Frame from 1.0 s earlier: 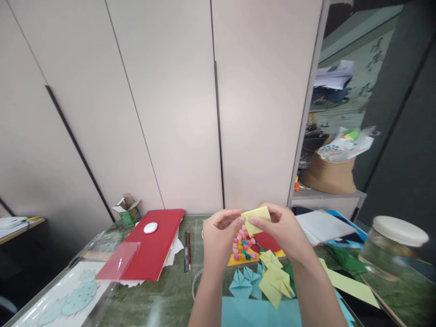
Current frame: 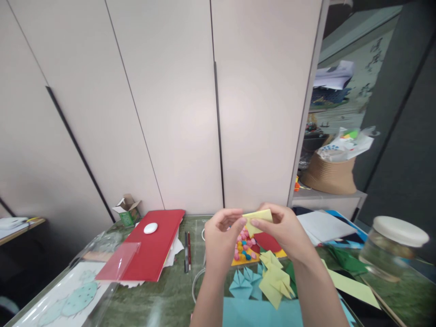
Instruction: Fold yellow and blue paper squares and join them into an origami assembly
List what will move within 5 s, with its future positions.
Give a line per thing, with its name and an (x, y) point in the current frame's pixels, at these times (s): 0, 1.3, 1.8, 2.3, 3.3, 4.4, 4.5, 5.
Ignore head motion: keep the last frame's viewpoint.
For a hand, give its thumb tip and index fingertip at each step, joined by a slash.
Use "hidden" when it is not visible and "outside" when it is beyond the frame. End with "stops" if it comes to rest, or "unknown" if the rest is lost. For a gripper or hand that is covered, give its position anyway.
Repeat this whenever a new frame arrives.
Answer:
yellow folded origami piece: (257, 219) (257, 223) (258, 220) (255, 218) (249, 215) (248, 214) (248, 214) (248, 220)
right hand: (251, 220)/(260, 225) (252, 212)/(258, 224) (255, 219)/(255, 224) (250, 214)/(251, 221) (251, 217)/(248, 219) (248, 213)/(248, 222) (248, 213)/(247, 221) (245, 219)/(249, 229)

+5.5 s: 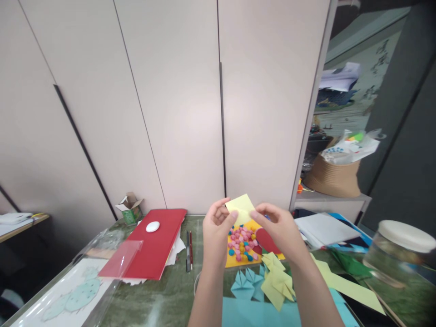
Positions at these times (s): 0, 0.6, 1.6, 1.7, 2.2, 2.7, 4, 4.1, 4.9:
yellow folded origami piece: (240, 208) (239, 207) (239, 206) (238, 206) (242, 208) (249, 203) (252, 205) stops
left hand: (236, 211)/(229, 201) (240, 212)/(234, 202) (240, 211)/(238, 207) (241, 211)/(238, 206) (242, 212)/(230, 202) (251, 216)/(246, 210) (251, 221)/(245, 211) stops
right hand: (251, 213)/(253, 220) (254, 212)/(253, 210) (257, 222)/(244, 218) (258, 222)/(245, 218) (255, 213)/(253, 199) (253, 209)/(250, 209) (254, 210)/(246, 204) stops

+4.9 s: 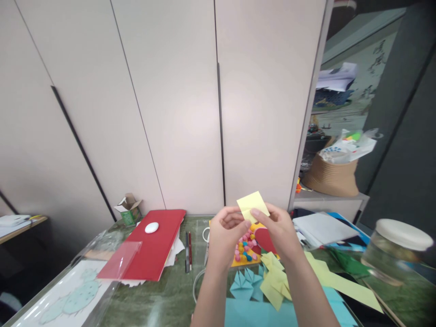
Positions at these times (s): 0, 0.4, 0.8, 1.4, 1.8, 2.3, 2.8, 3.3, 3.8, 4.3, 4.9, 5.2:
yellow folded origami piece: (252, 206) (246, 202) (245, 205) (244, 202) (244, 202) (244, 202) (246, 203) (240, 201) (240, 201) (235, 208) (236, 210) (239, 204)
left hand: (251, 222)/(244, 211) (246, 218)/(240, 208) (243, 215)/(242, 211) (247, 218)/(240, 211) (246, 217)/(240, 211) (247, 217)/(241, 209) (247, 220)/(242, 209) (241, 216)/(236, 206) (240, 215)/(236, 206) (238, 213)/(231, 209) (240, 215)/(232, 208) (242, 213)/(234, 201)
right hand: (252, 210)/(245, 206) (250, 210)/(249, 215) (249, 212)/(251, 216) (248, 214)/(248, 218) (248, 213)/(248, 216) (247, 212)/(247, 213) (247, 210)/(244, 204) (247, 210)/(251, 219) (246, 212)/(251, 221) (240, 216)/(251, 227) (243, 219)/(253, 228) (245, 213)/(253, 222)

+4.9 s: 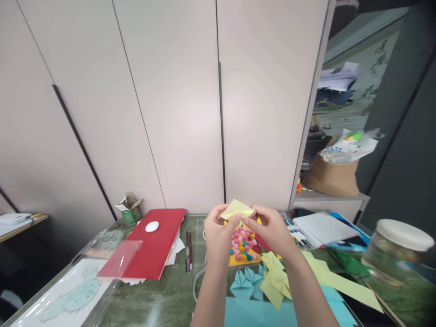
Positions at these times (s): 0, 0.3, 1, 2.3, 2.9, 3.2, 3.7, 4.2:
yellow folded origami piece: (237, 210) (240, 204) (240, 206) (220, 208) (231, 212) (230, 213) (233, 215) (243, 213)
blue folded origami piece: (242, 285) (242, 285) (242, 285) (242, 285) (242, 285) (248, 289) (269, 261) (305, 214)
left hand: (241, 214)/(233, 208) (243, 213)/(235, 201) (247, 220)/(238, 203) (229, 223)/(224, 207) (241, 220)/(237, 211) (242, 220)/(235, 210) (241, 217)/(241, 212) (251, 217)/(248, 209)
right hand: (244, 218)/(254, 227) (246, 213)/(254, 222) (247, 215)/(253, 221) (241, 275)/(235, 263) (240, 282)/(237, 272) (243, 287)/(240, 276) (249, 283)/(249, 284) (312, 221)/(309, 224)

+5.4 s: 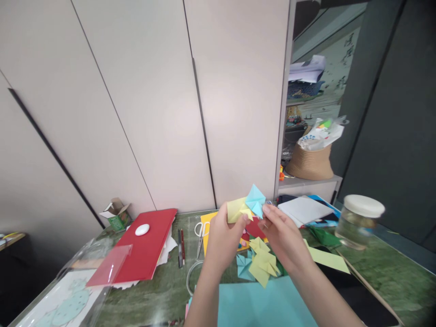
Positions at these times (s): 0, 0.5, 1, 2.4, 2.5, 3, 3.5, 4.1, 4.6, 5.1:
right hand: (265, 207)/(264, 211) (264, 208)/(262, 211) (266, 207)/(263, 210) (267, 209)/(267, 210) (266, 210)/(266, 211) (263, 210)/(263, 212) (263, 213)/(262, 218) (260, 208)/(258, 213) (257, 213)/(258, 216) (258, 214)/(259, 215)

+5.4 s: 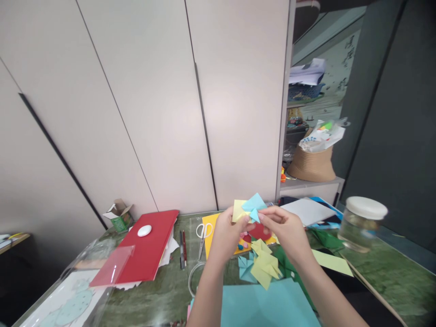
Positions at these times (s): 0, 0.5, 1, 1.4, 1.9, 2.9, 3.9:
blue folded origami piece: (254, 206) (254, 213) (259, 221) (257, 222) (256, 221) (253, 221) (256, 217)
left hand: (250, 216)/(251, 210) (251, 221)/(250, 215) (254, 223)/(256, 221) (252, 223)/(253, 224) (249, 218)/(253, 219) (249, 219)/(251, 223) (251, 218)/(255, 218)
right hand: (258, 214)/(259, 217) (261, 223)/(254, 221) (261, 224)/(260, 228) (258, 223)/(257, 228) (258, 222)/(257, 227) (257, 222)/(255, 226) (259, 220)/(257, 221)

